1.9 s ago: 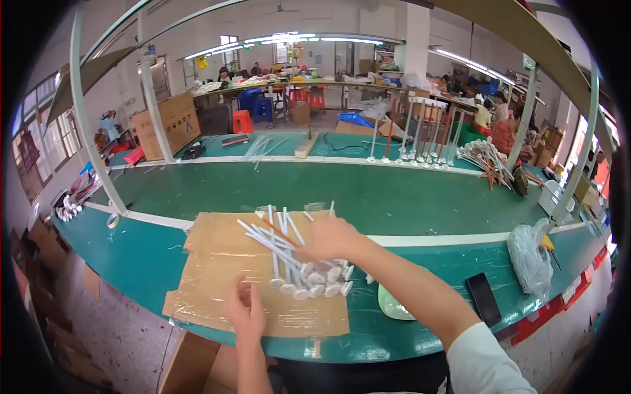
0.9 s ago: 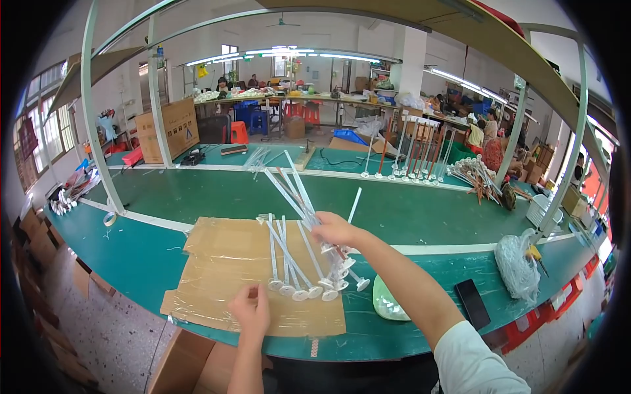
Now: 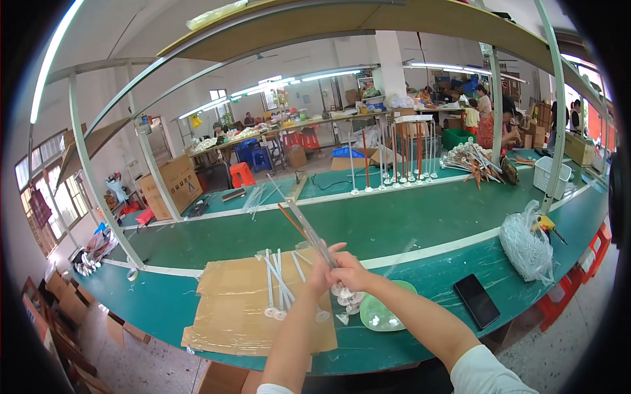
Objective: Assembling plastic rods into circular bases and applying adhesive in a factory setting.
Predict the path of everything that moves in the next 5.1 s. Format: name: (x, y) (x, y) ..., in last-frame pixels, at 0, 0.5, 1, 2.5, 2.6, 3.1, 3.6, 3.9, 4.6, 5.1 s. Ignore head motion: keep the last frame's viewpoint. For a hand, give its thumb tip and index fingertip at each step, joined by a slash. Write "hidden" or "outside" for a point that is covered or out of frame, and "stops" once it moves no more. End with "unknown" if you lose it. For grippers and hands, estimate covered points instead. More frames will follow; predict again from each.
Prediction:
bundle of white and orange rods with round bases: (323, 252) (322, 256) (320, 260) (317, 295) (317, 302) (327, 302) (325, 306) (326, 306) (324, 304) (309, 301)
white rod with round base: (338, 270) (351, 291) (364, 313) (313, 277) stops
left hand: (318, 243)/(346, 248) (331, 241)/(337, 247) (319, 243)/(325, 257) (343, 296)/(334, 293) (341, 303)/(332, 300) (327, 317)/(323, 303) (342, 317)/(334, 301) (340, 311)/(326, 287) (329, 327)/(327, 318) (321, 314)/(318, 303)
right hand: (332, 276)/(331, 275) (327, 271)/(324, 259) (388, 317)/(392, 308) (321, 329)/(319, 297) (319, 331)/(318, 302) (328, 322)/(329, 315) (328, 330)/(327, 322) (321, 325)/(319, 314) (325, 322)/(328, 316) (340, 301)/(343, 303)

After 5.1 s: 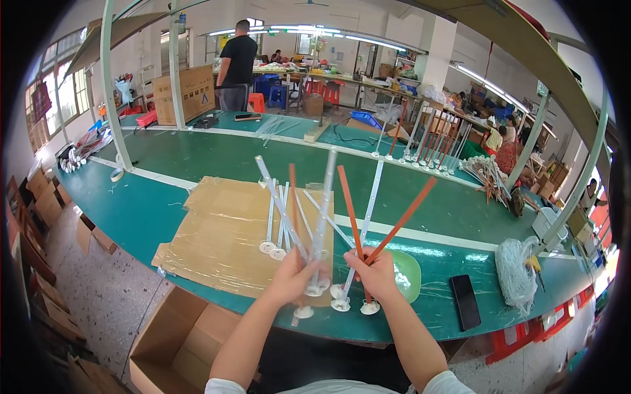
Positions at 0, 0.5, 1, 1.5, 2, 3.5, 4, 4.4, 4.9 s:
bundle of white and orange rods with round bases: (314, 246) (329, 254) (336, 249) (338, 255) (254, 246) (214, 220) stops
small bunch of white rods with round bases: (279, 219) (279, 219) (279, 219) (279, 219) (279, 219) (285, 227) (271, 220) (290, 226) (271, 222)
orange rod with round base: (352, 227) (347, 235) (349, 238) (353, 237) (416, 227) (433, 260) (367, 237) (320, 253) (358, 237)
left hand: (319, 264)/(318, 251) (337, 263)/(335, 253) (347, 257)/(345, 256) (353, 265)/(351, 260) (271, 232)/(272, 239) (291, 227)/(275, 226) (279, 207)/(281, 206) (304, 210)/(307, 222) (282, 208)/(278, 225)
right hand: (346, 255)/(347, 259) (342, 255)/(336, 263) (346, 262)/(335, 268) (351, 268)/(345, 275) (408, 230)/(401, 250) (438, 254)/(417, 269) (343, 234)/(343, 237) (320, 230)/(310, 233) (359, 221)/(349, 230)

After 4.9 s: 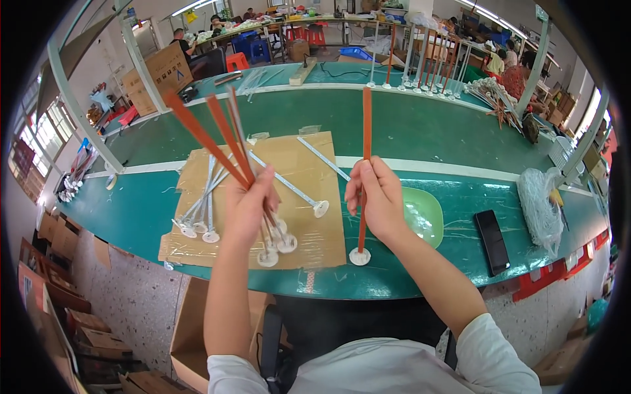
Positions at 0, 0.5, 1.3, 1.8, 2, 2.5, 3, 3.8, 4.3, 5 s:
bundle of white and orange rods with round bases: (205, 199) (205, 199) (216, 191) (212, 182) (212, 188) (221, 197) (174, 191) (232, 165) (326, 151) (338, 173)
small bunch of white rods with round bases: (252, 189) (284, 190) (218, 194) hidden hidden hidden hidden hidden hidden hidden
white rod with round base: (330, 164) (330, 164) (330, 164) (330, 164) (330, 161) (330, 132) (297, 116) hidden hidden hidden
white rod with round base: (288, 184) (288, 184) (288, 184) (288, 184) (288, 184) (310, 134) (297, 115) (255, 162) stops
orange rod with round base: (365, 182) (349, 194) (349, 194) (344, 184) (348, 156) (339, 156) (298, 118) (270, 164) (255, 192) (255, 192)
left hand: (268, 167)/(269, 187) (293, 190)/(291, 215) (215, 199)/(209, 193) (216, 179)/(209, 168) (221, 190)/(207, 168) (224, 205)/(209, 183) (185, 189)/(175, 175) (250, 159)/(239, 160) (325, 144)/(321, 124) (342, 124)/(328, 121)
right hand: (363, 163)/(353, 175) (340, 187)/(351, 160) (360, 213)/(363, 202) (337, 214)/(345, 196) (336, 208)/(342, 189) (335, 168)/(338, 166) (293, 127)/(301, 139) (293, 229)/(301, 203) (290, 144)/(298, 118) (327, 205)/(349, 129)

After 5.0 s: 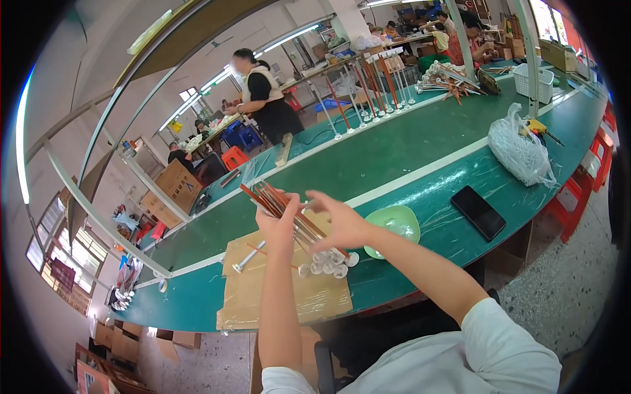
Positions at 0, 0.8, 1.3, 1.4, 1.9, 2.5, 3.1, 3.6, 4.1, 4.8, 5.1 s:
bundle of white and orange rods with round bases: (299, 227) (394, 307) (425, 313) (428, 316) (423, 314) (426, 312) (430, 313) (421, 316) (422, 309) (417, 311) (417, 313)
thin white twist tie: hidden hidden hidden hidden hidden (532, 114) (495, 214) (416, 318) stops
left hand: (295, 194)/(288, 196) (408, 338)/(403, 312) (421, 321)/(431, 313) (422, 321)/(435, 319) (425, 314)/(429, 331) (427, 310)/(433, 317) (434, 322)/(439, 318) (421, 320)/(430, 314) (430, 328)/(428, 318) (419, 317)/(426, 312) (422, 320)/(425, 307)
right hand: (309, 248)/(307, 193) (369, 323)/(378, 320) (406, 309)/(405, 309) (412, 311)/(412, 309) (527, 166)/(530, 163) (534, 105)/(536, 104) (440, 298)/(439, 295) (430, 320)/(430, 314) (415, 327)/(410, 317) (428, 320)/(426, 311) (422, 319)/(421, 311)

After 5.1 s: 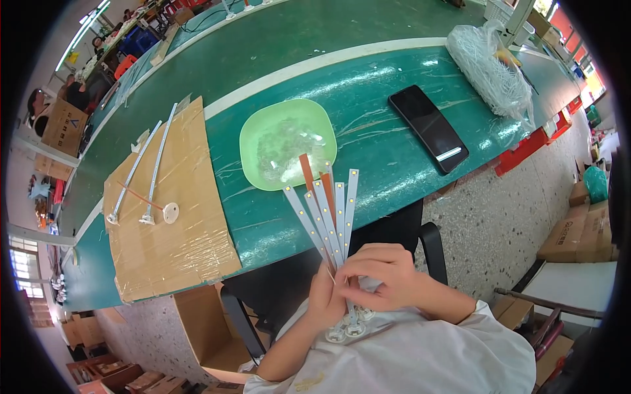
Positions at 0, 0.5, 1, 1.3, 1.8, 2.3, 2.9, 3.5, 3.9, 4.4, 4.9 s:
bundle of white and orange rods with round bases: (336, 260) (349, 257) (355, 260) (348, 258) (351, 255) (354, 262) (362, 262) (374, 272) (404, 294) (389, 294) (380, 316)
thin white twist tie: (332, 277) (348, 268) (356, 272) (350, 270) (351, 274) (352, 278) (357, 280) (370, 287) (393, 298) (377, 298) (365, 323)
left hand: (343, 271)/(346, 251) (348, 270)/(358, 259) (339, 270)/(370, 271) (334, 263)/(358, 264) (349, 270)/(356, 273) (352, 278)/(358, 274) (357, 281)/(365, 276) (370, 287)/(373, 280) (395, 305)/(403, 274) (381, 304)/(387, 272) (370, 329)/(384, 296)
right hand: (344, 281)/(341, 273) (363, 265)/(363, 264) (367, 271)/(366, 269) (363, 274)/(364, 264) (361, 279)/(363, 274) (370, 276)/(368, 265) (370, 285)/(368, 277) (392, 291)/(386, 285) (402, 304)/(398, 295) (396, 294)/(396, 293) (385, 316)/(387, 294)

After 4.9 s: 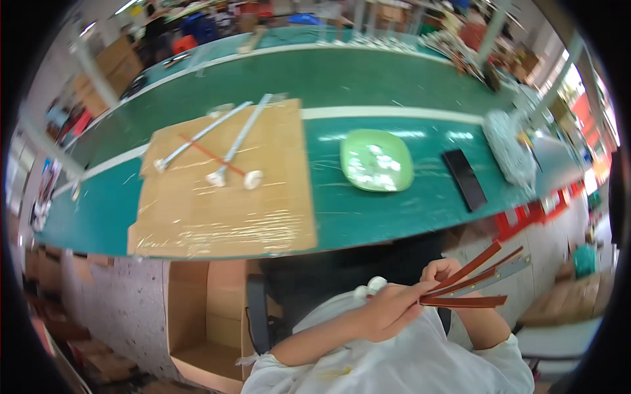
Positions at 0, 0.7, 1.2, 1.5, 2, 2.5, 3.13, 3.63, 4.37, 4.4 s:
bundle of white and orange rods with round bases: (434, 294) (126, 357) (216, 276) (250, 266) (241, 266) hidden hidden hidden hidden hidden
orange rod with round base: (217, 158) (217, 158) (217, 158) (217, 158) (217, 158) (217, 158) (227, 166) (230, 144) stops
white rod with round base: (242, 138) (242, 138) (242, 138) (242, 138) (242, 138) (242, 138) (252, 129) (239, 137) stops
left hand: (423, 307)/(440, 276) (117, 361)/(116, 350) (216, 276)/(219, 276) (248, 265)/(251, 268) (255, 264)/(250, 272) (164, 275)/(170, 281) (241, 164)/(227, 164) (232, 170)/(219, 163) (223, 162)/(196, 131) (225, 161)/(199, 132)
right hand: (434, 297)/(428, 289) (194, 250)/(198, 241) (208, 251)/(209, 238) (217, 251)/(212, 238) (200, 244)/(201, 237) (194, 252)/(201, 242) (341, 270)/(345, 262) (447, 203)/(452, 201) (497, 117)/(493, 96) (511, 117)/(511, 93)

